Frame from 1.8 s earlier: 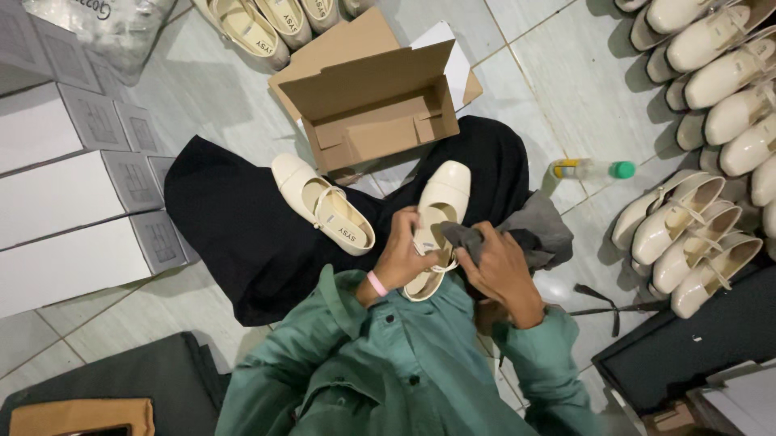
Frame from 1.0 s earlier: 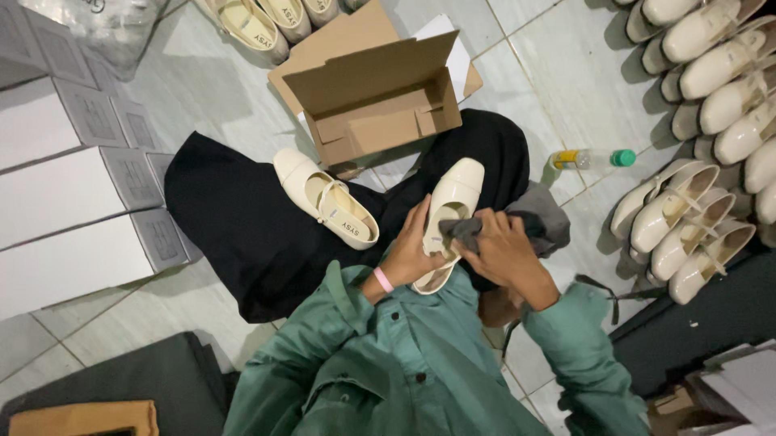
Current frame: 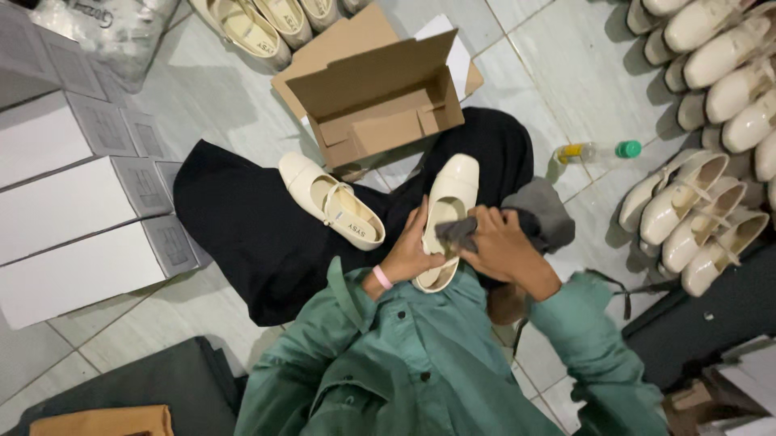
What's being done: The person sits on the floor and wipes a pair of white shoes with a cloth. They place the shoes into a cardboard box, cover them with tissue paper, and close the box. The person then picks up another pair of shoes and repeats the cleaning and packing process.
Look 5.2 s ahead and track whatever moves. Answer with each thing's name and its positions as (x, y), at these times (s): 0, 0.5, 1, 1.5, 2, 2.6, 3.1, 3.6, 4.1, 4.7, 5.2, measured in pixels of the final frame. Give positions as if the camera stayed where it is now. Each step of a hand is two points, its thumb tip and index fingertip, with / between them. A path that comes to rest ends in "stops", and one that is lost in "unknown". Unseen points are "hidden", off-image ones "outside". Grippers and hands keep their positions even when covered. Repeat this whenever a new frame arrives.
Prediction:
cream Mary Jane shoe: (446, 222) (446, 223) (450, 219) (450, 223) (432, 222) (435, 221) (442, 225) (443, 222) (446, 217) (454, 226) (424, 221)
gray cloth: (527, 217) (525, 222) (533, 215) (532, 223) (540, 216) (547, 205) (544, 221) (608, 205) (571, 193) (574, 190) (571, 187)
small bottle with green cap: (597, 151) (597, 151) (597, 151) (597, 151) (597, 151) (597, 151) (597, 151) (597, 151) (597, 154) (646, 178) (636, 157)
left hand: (442, 260)/(421, 196) (448, 258)/(424, 195) (447, 257)/(424, 193) (445, 250)/(427, 193) (426, 218)/(431, 198) (428, 220)/(432, 198) (432, 220)/(437, 199) (438, 219)/(446, 195) (440, 212)/(451, 183) (431, 224)/(439, 181) (380, 193)/(424, 181)
right hand: (454, 255)/(468, 242) (460, 255)/(481, 238) (462, 243)/(477, 231) (468, 259)/(475, 247) (491, 223)/(497, 217) (490, 231)/(494, 219) (489, 254)/(485, 241) (651, 179)/(685, 188) (590, 155)/(626, 151) (642, 179)/(657, 158) (595, 183)/(653, 165)

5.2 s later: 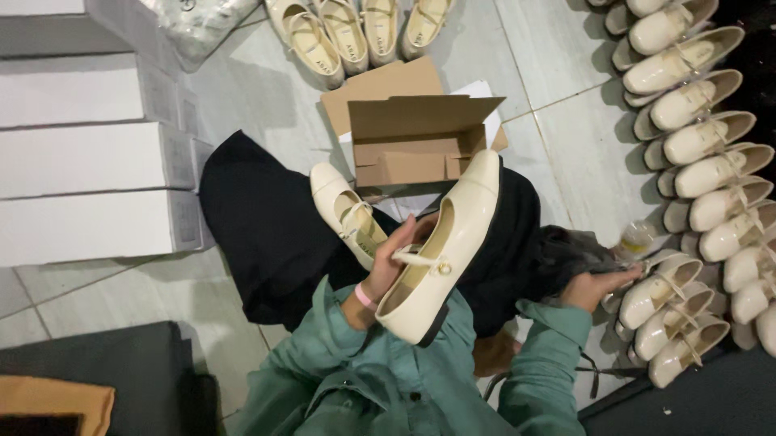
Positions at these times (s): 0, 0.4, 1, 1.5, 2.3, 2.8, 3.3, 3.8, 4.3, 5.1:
cream Mary Jane shoe: (444, 252) (438, 241) (444, 249) (449, 255) (446, 247) (417, 220) (382, 219) (383, 215) (379, 212) (387, 215)
gray cloth: (567, 257) (562, 246) (507, 288) (500, 278) (495, 284) (496, 296) (494, 291) (492, 287) (489, 286) (496, 281)
small bottle with green cap: (633, 243) (582, 216) (587, 224) stops
left hand: (411, 217)/(451, 216) (400, 208)/(446, 207) (439, 243)/(456, 219) (448, 257)/(461, 226) (444, 238)/(451, 216) (411, 221)/(405, 194) (385, 214)/(372, 189) (384, 219)/(364, 188) (382, 213)/(363, 187) (379, 216)/(356, 194)
right hand: (590, 258)/(644, 255) (582, 212)/(596, 218) (478, 312)/(489, 291) (468, 314)/(483, 286) (472, 335)/(472, 320) (430, 335)/(456, 333) (429, 321)/(452, 320) (432, 315)/(455, 311) (427, 324)/(449, 308) (423, 293)/(437, 287)

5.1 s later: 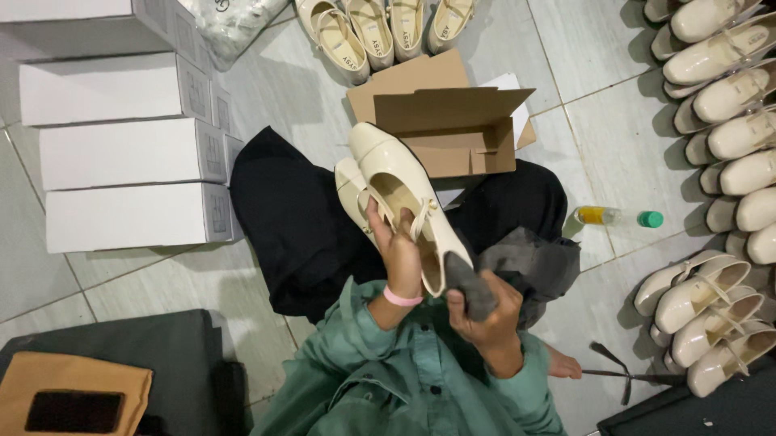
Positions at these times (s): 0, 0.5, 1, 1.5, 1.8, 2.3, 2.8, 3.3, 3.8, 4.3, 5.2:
cream Mary Jane shoe: (410, 206) (430, 205) (411, 198) (436, 209) (441, 231) (453, 248) (448, 253) (452, 253) (436, 274) (425, 262) (422, 275)
gray cloth: (521, 270) (526, 276) (521, 271) (518, 266) (516, 257) (518, 251) (533, 253) (561, 227) (572, 257) (549, 238) (535, 240)
left hand: (403, 207)/(379, 186) (394, 216)/(434, 166) (370, 182)/(409, 173) (396, 212)/(399, 160) (401, 222)/(430, 172) (465, 319)/(455, 192) (455, 300)/(453, 195) (447, 295)/(466, 197) (428, 297)/(471, 225) (405, 270)/(459, 263) (407, 289)/(459, 245)
right hand: (447, 282)/(461, 277) (488, 273)/(492, 250) (453, 293)/(463, 273) (443, 295)/(471, 275) (490, 294)/(507, 249) (474, 289)/(490, 249) (477, 265)/(494, 241) (507, 228)/(519, 205) (511, 233)/(517, 229) (482, 227)/(501, 218) (471, 270)/(501, 235)

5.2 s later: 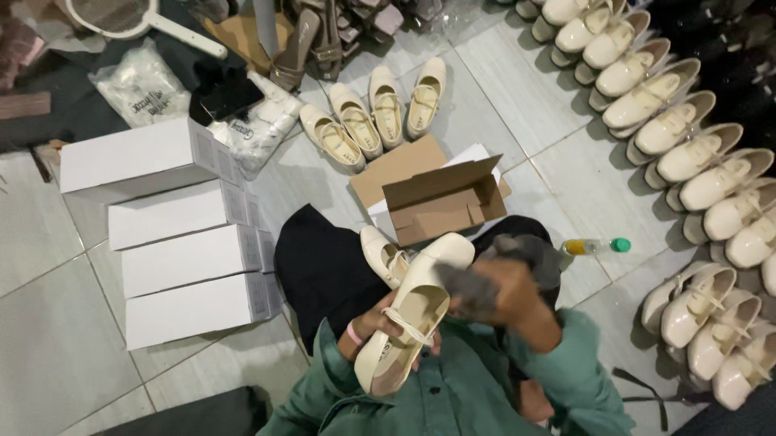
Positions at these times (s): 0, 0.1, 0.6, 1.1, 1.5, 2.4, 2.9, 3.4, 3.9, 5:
cream Mary Jane shoe: (412, 315) (413, 309) (424, 267) (431, 274) (370, 294) (314, 289) stops
cream Mary Jane shoe: (384, 256) (384, 256) (384, 256) (384, 256) (384, 256) (355, 266) (357, 271) (344, 281) (377, 257) (368, 268)
gray cloth: (507, 269) (507, 266) (506, 274) (502, 279) (495, 282) (477, 264) (484, 286) (479, 287) (470, 285) (454, 295)
left hand: (399, 329)/(444, 284) (402, 330)/(441, 281) (401, 259)/(396, 225) (361, 257)/(401, 225) (349, 286)/(385, 241) (338, 258)/(317, 239) (375, 257)/(365, 207) (372, 263)/(358, 206) (414, 262)/(382, 220) (373, 241)/(410, 228)
right hand: (456, 305)/(477, 269) (456, 298)/(473, 271) (497, 289)/(479, 251) (472, 308)/(475, 258) (490, 286)/(486, 264) (412, 303)/(411, 265) (463, 354)/(450, 299) (463, 356)/(459, 303) (414, 353)/(440, 334) (447, 319)/(438, 293)

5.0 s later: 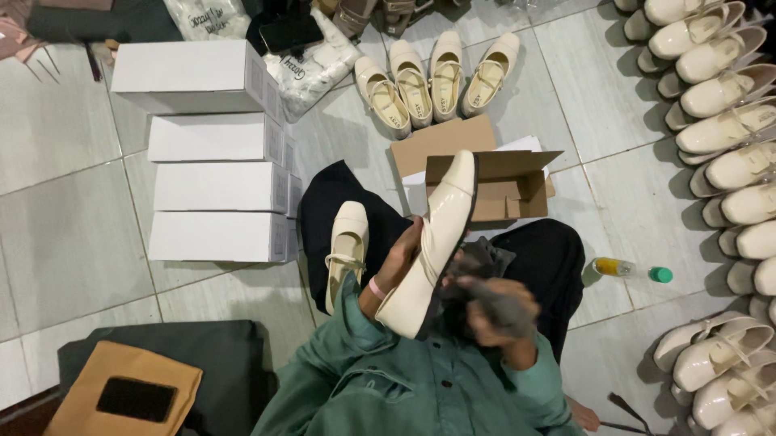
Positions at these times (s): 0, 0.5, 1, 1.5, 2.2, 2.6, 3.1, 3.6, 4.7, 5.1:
cream Mary Jane shoe: (432, 247) (429, 269) (480, 289) (463, 286) (440, 284) (438, 288) (438, 289) (432, 291) (424, 283) (421, 278)
gray cloth: (485, 288) (538, 269) (548, 271) (548, 272) (570, 274) (565, 268) (519, 261) (509, 248) (482, 279) (479, 275)
small bottle with green cap: (632, 270) (623, 266) (647, 261) (644, 264) (672, 273) (631, 258) (616, 249) stops
left hand: (414, 215)/(455, 210) (410, 234)/(452, 228) (436, 292)/(465, 253) (451, 268)/(473, 242) (441, 282)/(462, 225) (453, 279)/(458, 231) (437, 285)/(457, 232) (432, 295)/(454, 238) (412, 273)/(442, 245) (411, 270)/(441, 245)
right hand: (472, 311)/(469, 283) (623, 255)/(646, 272) (653, 253)/(682, 265) (661, 252)/(659, 268) (682, 279)/(673, 274) (650, 257)/(657, 260) (512, 266)/(516, 254) (500, 252)/(513, 243) (479, 322)/(478, 300) (472, 321)/(477, 301)

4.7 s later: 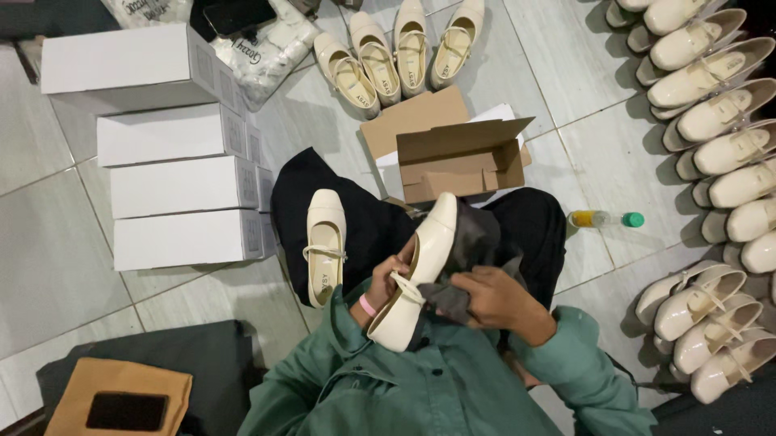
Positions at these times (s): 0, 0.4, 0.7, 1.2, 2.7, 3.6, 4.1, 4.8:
cream Mary Jane shoe: (415, 272) (412, 267) (411, 247) (411, 235) (398, 214) stops
gray cloth: (470, 260) (467, 257) (463, 261) (455, 263) stops
left hand: (400, 260)/(428, 228) (399, 257)/(426, 228) (395, 237)/(416, 209) (399, 229)/(412, 194) (383, 204)/(389, 178) (375, 191)/(390, 178) (379, 194)/(390, 184) (372, 193)/(404, 193)
right hand: (470, 303)/(468, 281) (463, 303)/(467, 283) (443, 317)/(451, 299) (436, 319)/(452, 305) (432, 335)/(450, 325) (428, 296)/(446, 287) (446, 299)/(452, 294) (429, 295)/(438, 289)

